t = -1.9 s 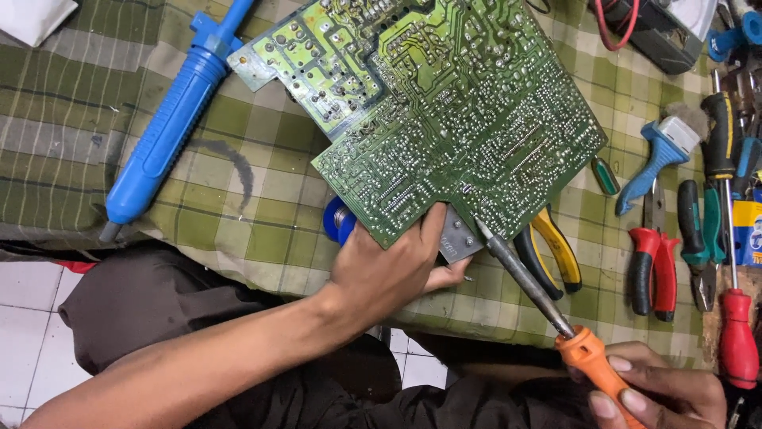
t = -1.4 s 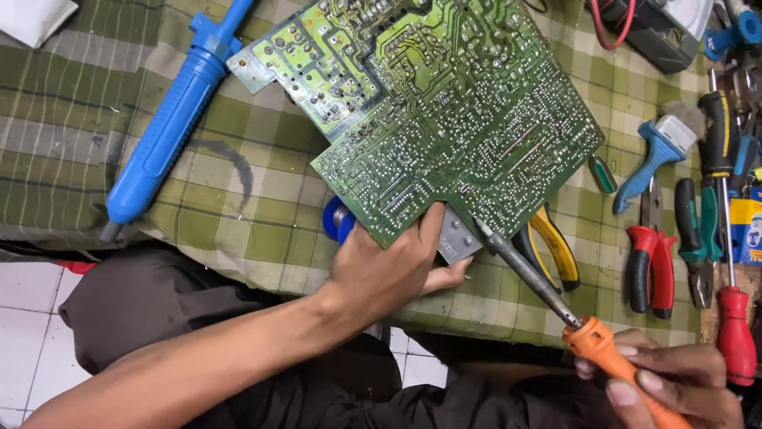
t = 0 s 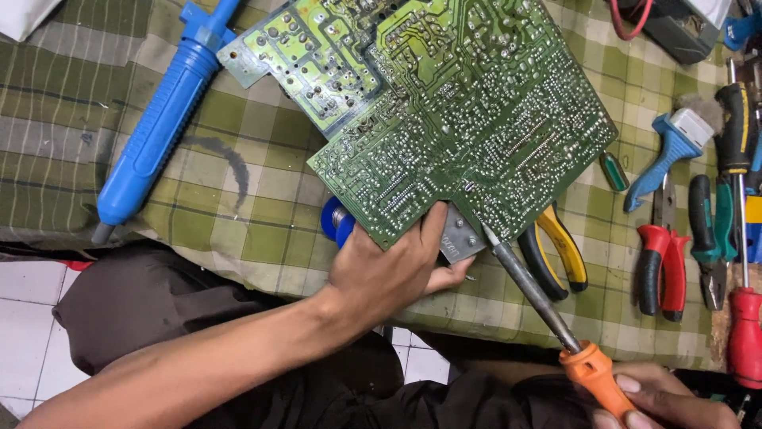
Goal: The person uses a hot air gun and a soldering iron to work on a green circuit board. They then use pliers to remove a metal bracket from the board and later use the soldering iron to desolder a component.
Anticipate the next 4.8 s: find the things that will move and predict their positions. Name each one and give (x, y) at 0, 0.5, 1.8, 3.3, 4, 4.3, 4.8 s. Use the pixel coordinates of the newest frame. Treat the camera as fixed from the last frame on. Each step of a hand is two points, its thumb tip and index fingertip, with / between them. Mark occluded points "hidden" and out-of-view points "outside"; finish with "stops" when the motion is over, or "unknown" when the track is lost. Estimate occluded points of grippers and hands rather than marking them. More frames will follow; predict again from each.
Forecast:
left hand: (478, 266)/(427, 197) (476, 264)/(434, 185) (416, 256)/(473, 232) (481, 270)/(432, 187) (481, 267)/(425, 200) (479, 263)/(429, 196) (479, 263)/(428, 194)
right hand: (619, 410)/(609, 377) (597, 418)/(620, 392) (612, 411)/(616, 372) (618, 415)/(652, 407) (621, 406)/(651, 405) (622, 417)/(651, 393) (615, 416)/(645, 396)

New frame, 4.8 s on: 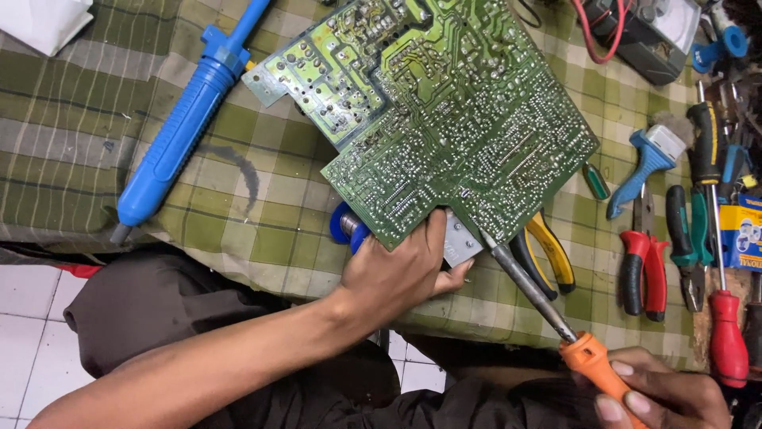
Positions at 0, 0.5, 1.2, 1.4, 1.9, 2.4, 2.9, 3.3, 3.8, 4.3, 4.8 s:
orange-handled soldering iron: (579, 348) (583, 350) (577, 356) (577, 345) (584, 352) (586, 343) (587, 353) (589, 350) (596, 341) (653, 332) (664, 323)
silver metal heatsink bracket with chip: (457, 241) (456, 242) (456, 240) (458, 237) (458, 238) (457, 239) (459, 239) (459, 240) (456, 239) (455, 260) (463, 261)
left hand: (478, 266)/(431, 203) (425, 248)/(473, 231) (474, 266)/(433, 215) (479, 262)/(431, 215) (478, 260)/(432, 222) (476, 263)/(434, 214) (479, 263)/(435, 223) (482, 257)/(434, 230) (461, 251)/(435, 222) (458, 282)/(443, 226) (439, 251)/(466, 231)
right hand: (607, 408)/(632, 387) (620, 408)/(646, 391) (602, 413)/(621, 379) (604, 401)/(629, 384) (615, 410)/(628, 376) (623, 384)/(647, 387) (626, 405)/(610, 376) (621, 401)/(632, 378) (635, 386)/(654, 387) (701, 376)/(709, 382) (712, 361)/(703, 360)

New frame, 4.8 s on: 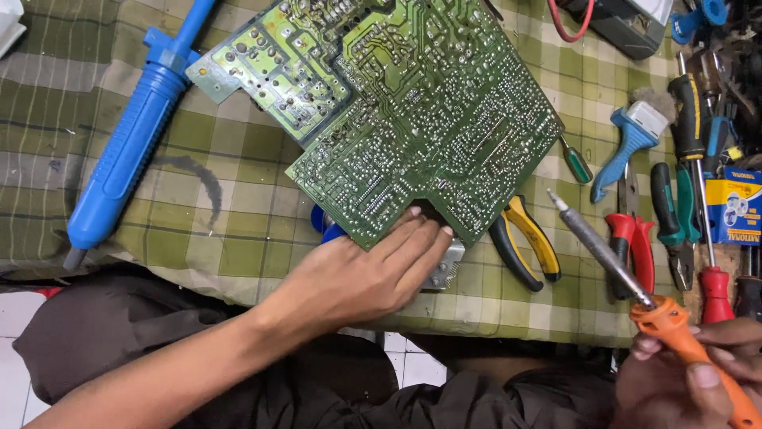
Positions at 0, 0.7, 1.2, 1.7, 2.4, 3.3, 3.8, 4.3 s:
green circuit board: (402, 111) (402, 111) (402, 111) (402, 111) (402, 111) (402, 111) (422, 100) (424, 100)
orange-handled soldering iron: (655, 312) (757, 267) outside outside outside outside outside outside
silver metal heatsink bracket with chip: (441, 265) (456, 287) (460, 266) (455, 267) (376, 208) (400, 204) (692, 42) (635, 56)
left hand: (414, 255)/(442, 232) (422, 279)/(472, 273) (443, 305)/(470, 265) (445, 307)/(451, 241) (350, 255)/(351, 131) (339, 247)/(354, 126) (391, 237)/(371, 144) (396, 236)/(375, 167)
right hand: (706, 352)/(697, 350) outside/(754, 270) outside outside outside (438, 229)/(444, 175) (706, 79)/(712, 62) (667, 76)/(659, 64)

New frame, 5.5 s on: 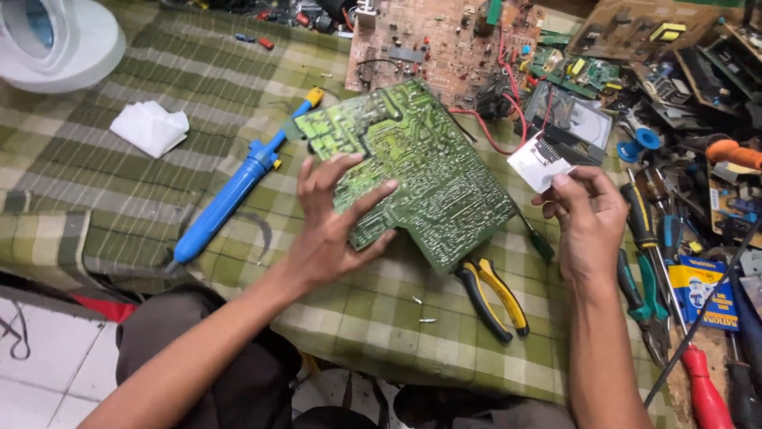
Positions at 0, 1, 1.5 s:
green circuit board: (405, 176) (382, 151) (382, 151)
silver metal heatsink bracket with chip: (539, 163) (439, 209) (426, 305)
left hand: (395, 236)/(387, 184) (447, 249)/(416, 181) (415, 338)/(413, 277)
right hand: (556, 177)/(564, 176) (452, 232)/(464, 217) (596, 228)/(616, 229)

